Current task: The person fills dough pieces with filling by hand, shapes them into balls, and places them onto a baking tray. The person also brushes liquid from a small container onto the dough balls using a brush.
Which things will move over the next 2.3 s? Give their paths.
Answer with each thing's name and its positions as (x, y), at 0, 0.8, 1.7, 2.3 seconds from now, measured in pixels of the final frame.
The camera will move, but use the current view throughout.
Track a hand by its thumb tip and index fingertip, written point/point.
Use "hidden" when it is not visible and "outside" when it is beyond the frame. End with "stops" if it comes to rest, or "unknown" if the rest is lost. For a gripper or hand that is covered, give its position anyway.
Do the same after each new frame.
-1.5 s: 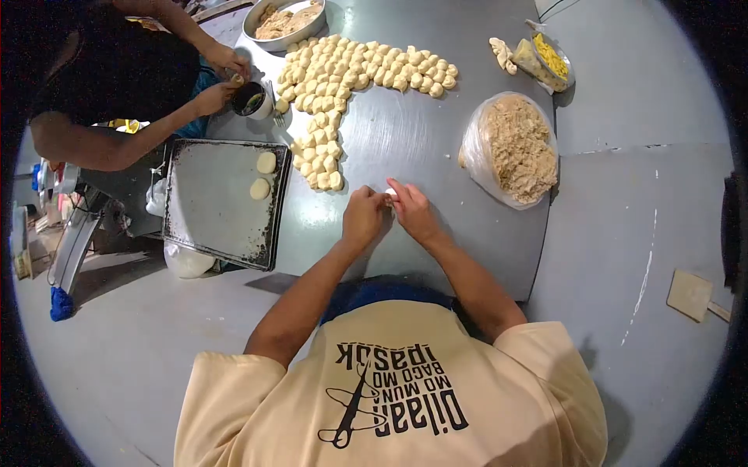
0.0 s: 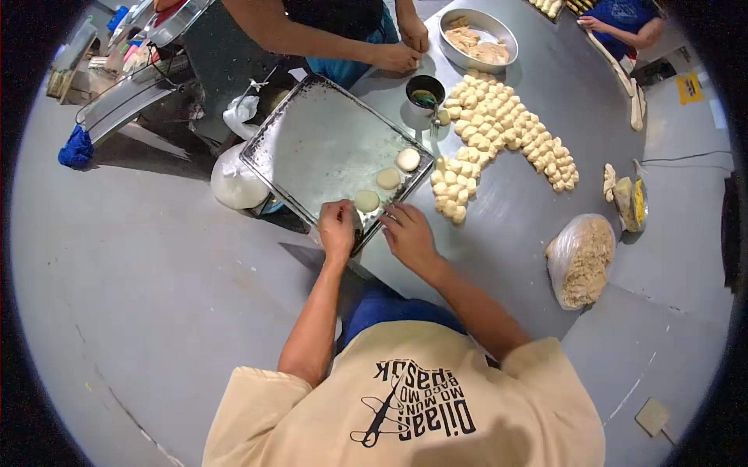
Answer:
flattened dough piece: hidden (473, 229) (540, 270) (528, 268)
left hand: (350, 208)/(346, 201) (449, 222)/(459, 208) (546, 267)/(541, 268) (531, 271)/(529, 269)
right hand: (388, 228)/(383, 215) (475, 236)/(480, 231) (582, 294)/(596, 288) (601, 252)/(606, 232)

